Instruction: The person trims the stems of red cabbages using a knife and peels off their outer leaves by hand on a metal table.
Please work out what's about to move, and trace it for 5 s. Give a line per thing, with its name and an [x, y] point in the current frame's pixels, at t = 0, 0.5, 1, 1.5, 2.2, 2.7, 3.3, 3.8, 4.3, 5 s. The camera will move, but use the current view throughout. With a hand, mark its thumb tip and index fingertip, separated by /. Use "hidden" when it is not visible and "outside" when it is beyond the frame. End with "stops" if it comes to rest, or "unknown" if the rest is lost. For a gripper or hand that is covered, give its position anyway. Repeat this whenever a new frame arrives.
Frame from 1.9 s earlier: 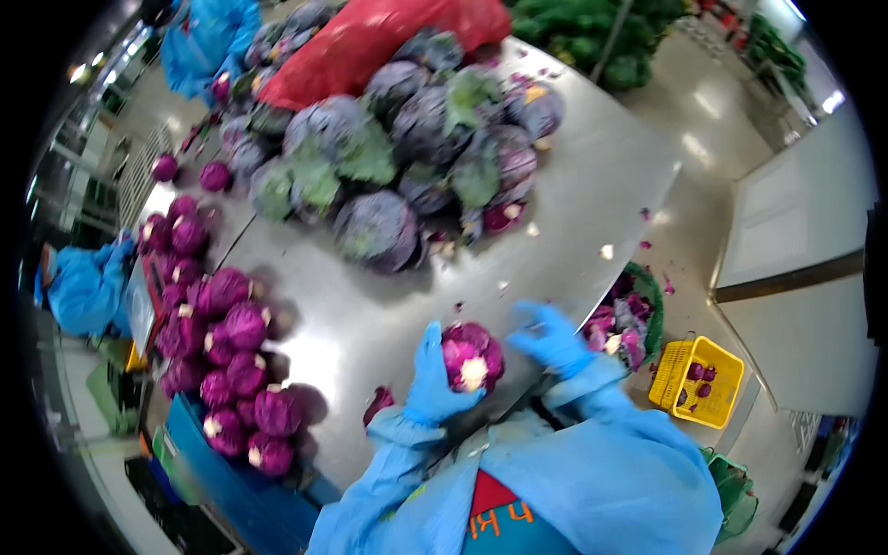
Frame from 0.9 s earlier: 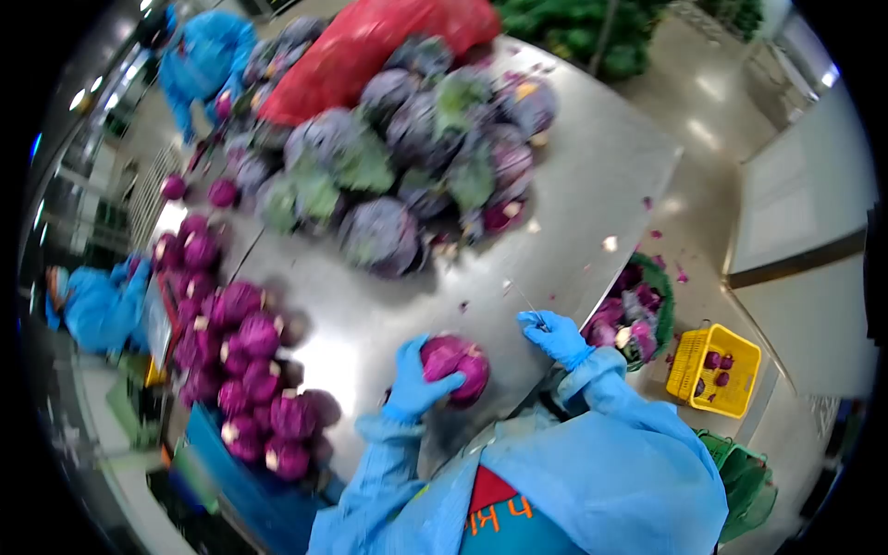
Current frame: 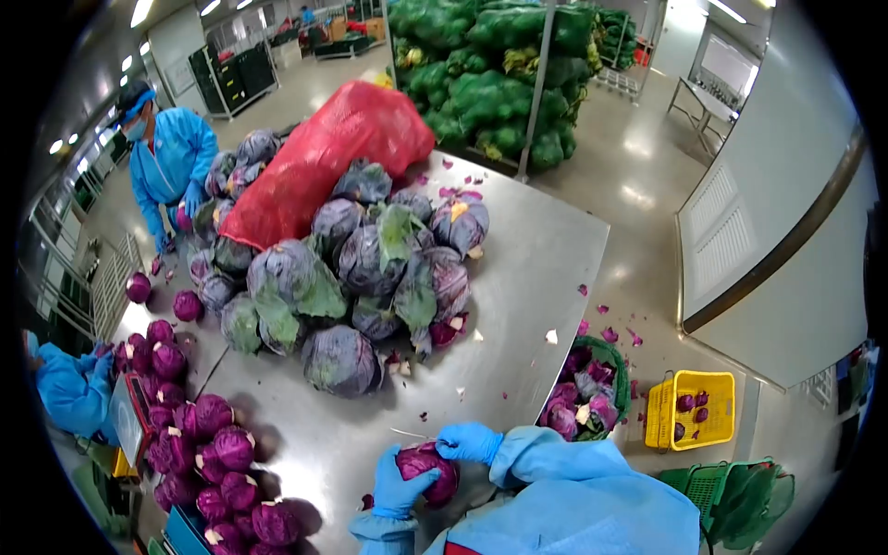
trimmed red cabbage: [427, 473] [428, 477] [429, 479] [425, 481] [416, 480] [408, 491] [326, 532] [393, 506] [414, 466] [429, 467]
curved trimming knife: [427, 448] [414, 458] [401, 468] [408, 462] [418, 453] [508, 410] [413, 535] [461, 428] [468, 420] [477, 410]
dark purple cabbage leaf: [368, 501] [368, 501] [368, 501] [368, 501] [368, 501] [368, 501] [406, 462] [441, 424] hidden hidden
small magenta cabbage leaf: hidden [475, 391] [475, 391] [475, 391] [475, 391] [475, 391] [475, 391] [481, 398] [504, 378] [504, 378]
left hand: [435, 474]/[400, 450] [431, 479]/[415, 451] [440, 483]/[419, 450] [435, 493]/[391, 455] [432, 492]/[384, 464] [416, 505]/[378, 473] outside/[300, 517] [361, 487]/[351, 468] [394, 463]/[365, 452] [452, 471]/[393, 455]
right hand: [438, 449]/[442, 447] [426, 476]/[409, 443] [427, 469]/[404, 454] [474, 412]/[475, 405] [420, 469]/[416, 452] [509, 410]/[518, 408] [380, 531]/[374, 532] [450, 422]/[447, 404] [588, 395]/[593, 387] [474, 429]/[468, 428]

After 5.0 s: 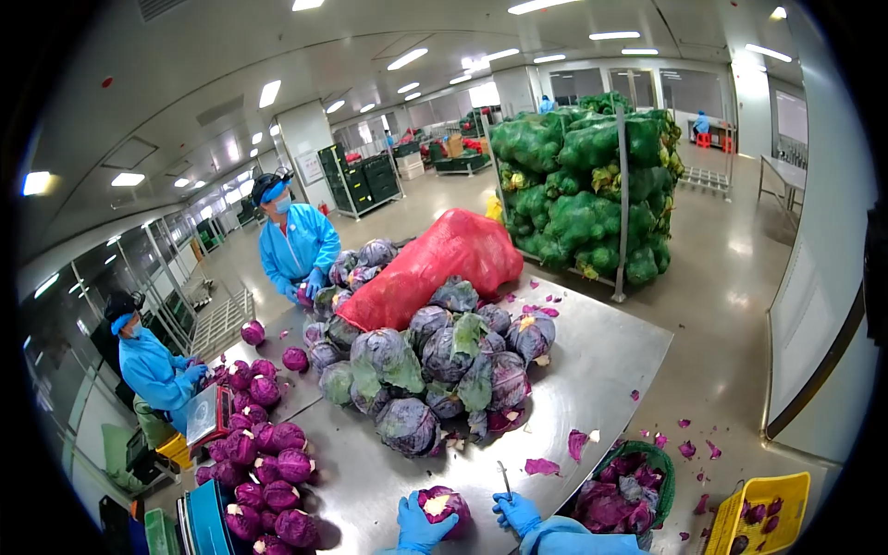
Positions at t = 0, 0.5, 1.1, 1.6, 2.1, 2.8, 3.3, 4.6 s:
curved trimming knife: [506, 486] hidden hidden [457, 480] [455, 505] [442, 489] [463, 473] [444, 483]
left hand: [460, 520]/[418, 495] [419, 496]/[419, 487] outside [441, 530]/[420, 486] [458, 519]/[423, 486] [460, 513]/[422, 482] [466, 514]/[429, 481] [453, 521]/[436, 486]
right hand: [499, 500]/[496, 500] [433, 510]/[431, 489] [436, 511]/[434, 488] [446, 499]/[450, 486] [460, 515]/[476, 522] [450, 494]/[472, 503] [455, 494]/[468, 476] [445, 504]/[453, 484]

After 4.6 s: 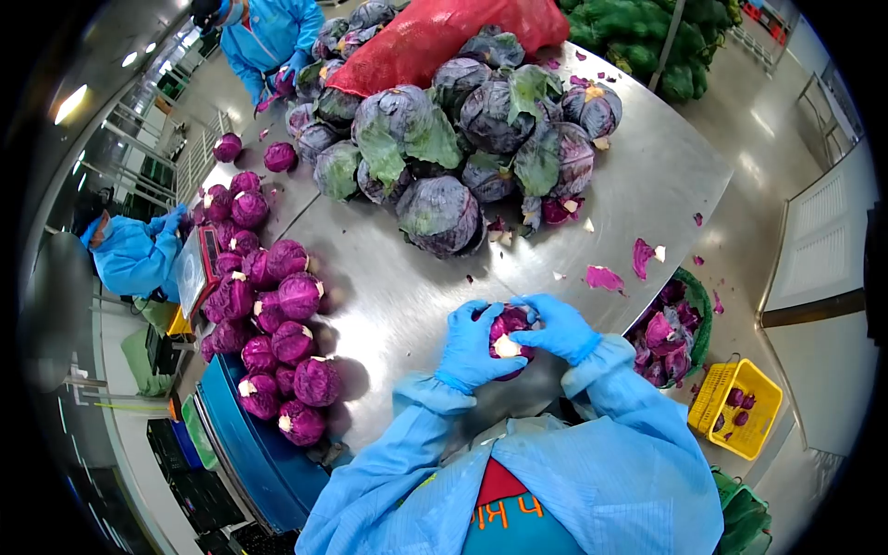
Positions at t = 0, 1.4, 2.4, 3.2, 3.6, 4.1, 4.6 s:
trimmed red cabbage: [505, 339] [497, 348] [475, 369] [464, 374] [426, 364] [432, 354] [524, 333]
curved trimming knife: [508, 305] hidden hidden [507, 310] [502, 319] [577, 300] [638, 348]
torn purple cabbage leaf: hidden [465, 293] [465, 293] [465, 293] [465, 293] [577, 265] hidden
left hand: [522, 363]/[495, 309] [506, 379]/[491, 321] [483, 390]/[460, 333] [468, 390]/[445, 338] [388, 363]/[402, 349] [391, 348]/[411, 335] [522, 341]/[506, 301]
right hand: [513, 340]/[516, 305] [590, 280]/[593, 275] [549, 322]/[555, 314] [516, 330]/[518, 320] [493, 300]/[488, 279] [583, 277]/[586, 259] [643, 324]/[644, 311]

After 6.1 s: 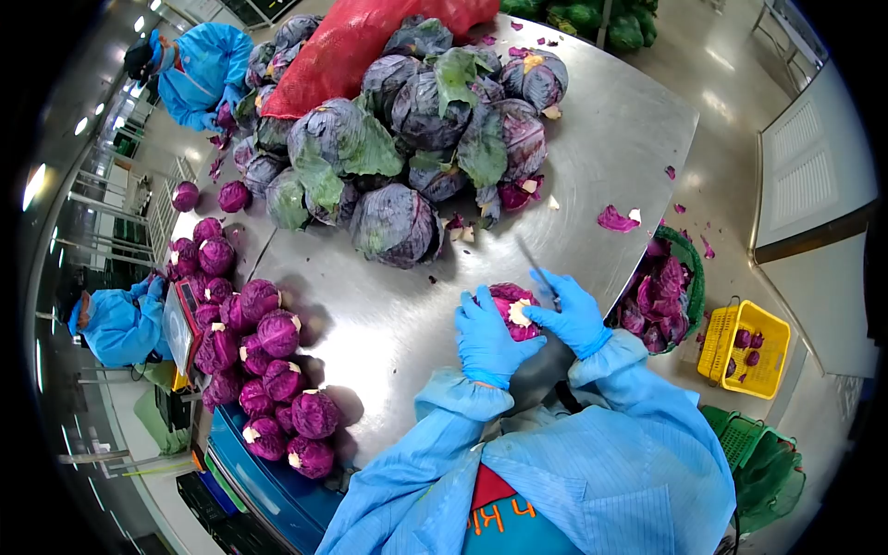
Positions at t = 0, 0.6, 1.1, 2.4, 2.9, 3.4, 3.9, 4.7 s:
trimmed red cabbage: [509, 314] [511, 319] [504, 325] [479, 345] [455, 374] [477, 367] [454, 356] [456, 340]
curved trimming knife: [538, 269] hidden hidden [509, 307] [577, 262] [450, 319] [658, 274] [469, 336]
left hand: [536, 339]/[480, 290] [527, 343]/[484, 292] [525, 350]/[487, 296] [494, 351]/[450, 316] [454, 409]/[430, 346] [494, 394]/[447, 334] [431, 349]/[438, 342] [483, 354]/[408, 319]
right hand: [531, 302]/[538, 280] [534, 294]/[541, 286] [592, 301]/[601, 271] [497, 338]/[496, 310] [585, 285]/[586, 263] [466, 343]/[474, 336] [656, 295]/[664, 293] [487, 350]/[500, 359]

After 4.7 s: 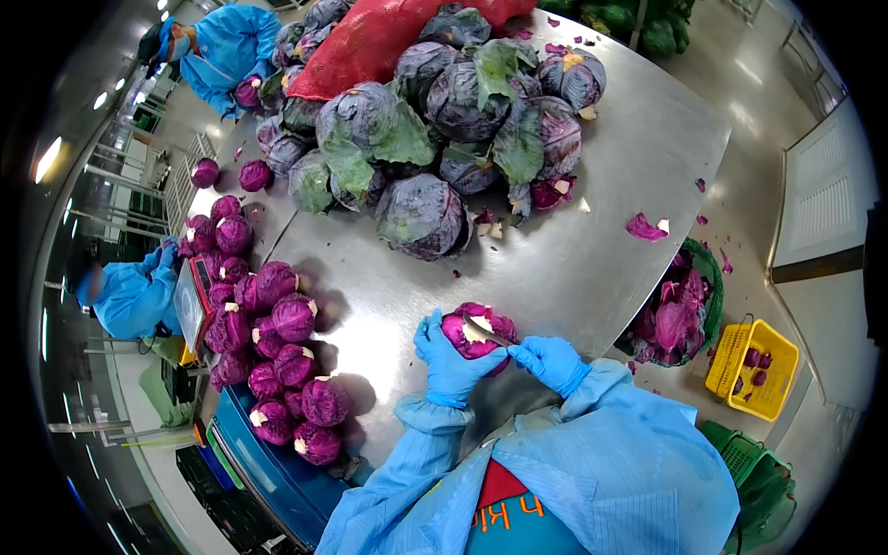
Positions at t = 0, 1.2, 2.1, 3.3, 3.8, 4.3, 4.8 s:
trimmed red cabbage: [479, 339] [487, 333] [487, 350] [499, 338] [511, 352] [460, 361] [462, 357]
curved trimming knife: [493, 336] [484, 296] [545, 330] [542, 303] [541, 254] [500, 297] [455, 340]
curled magenta cabbage leaf: hidden hidden hidden hidden [521, 303] [572, 284] [572, 284]
left hand: [505, 355]/[431, 314] [520, 349]/[455, 308] [515, 369]/[467, 328] [542, 360]/[497, 306] [546, 383]/[534, 338] [476, 377]/[434, 337] [482, 370]/[445, 326]
right hand: [510, 351]/[521, 361] [497, 325]/[502, 307] [523, 337]/[537, 323] [524, 329]/[531, 320] [545, 280]/[550, 269] [515, 337]/[519, 303] [480, 353]/[464, 324]

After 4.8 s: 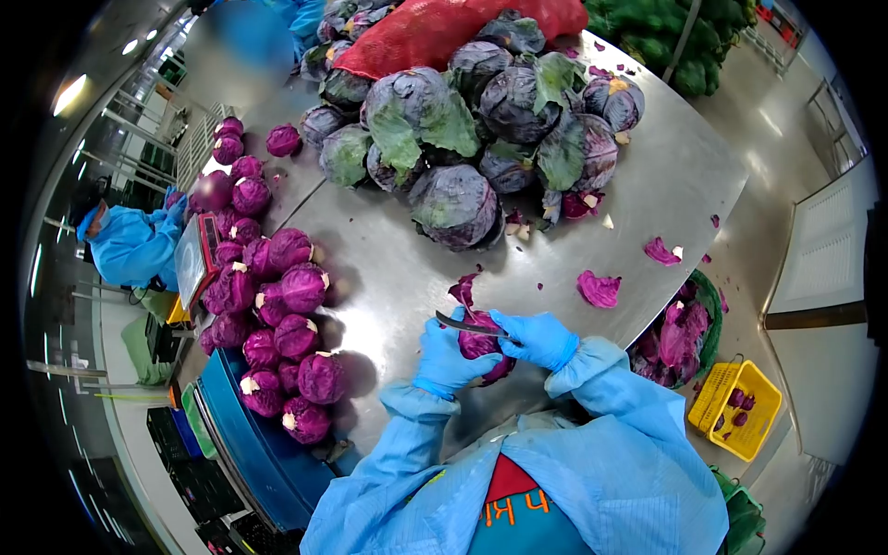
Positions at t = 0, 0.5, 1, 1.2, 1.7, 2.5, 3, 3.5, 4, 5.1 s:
trimmed red cabbage: [481, 347] [479, 358] [476, 351] [472, 352] [479, 361] [505, 337] [503, 336] [505, 336] [503, 335] [475, 361]
curved trimming knife: [477, 329] [580, 286] [516, 341] [517, 335] [607, 274] [554, 307] [514, 329] [508, 313] [508, 299] [591, 268]
large magenta cabbage leaf: hidden [552, 292] [689, 256] stops
left hand: [500, 362]/[467, 315] [490, 389]/[468, 323] [487, 356]/[440, 334] [484, 359]/[436, 336] [453, 356]/[470, 345] [524, 367]/[480, 305] [525, 362]/[474, 306] [531, 358]/[471, 306] [533, 360]/[479, 306] [493, 393]/[461, 334]
right hand: [500, 345]/[488, 315] [582, 296]/[587, 287] [502, 351]/[512, 323] [506, 344]/[505, 327] [606, 281]/[611, 274] [563, 348]/[563, 355] [523, 339]/[533, 353] [517, 334]/[534, 340] [512, 323]/[520, 307] [599, 291]/[601, 274]

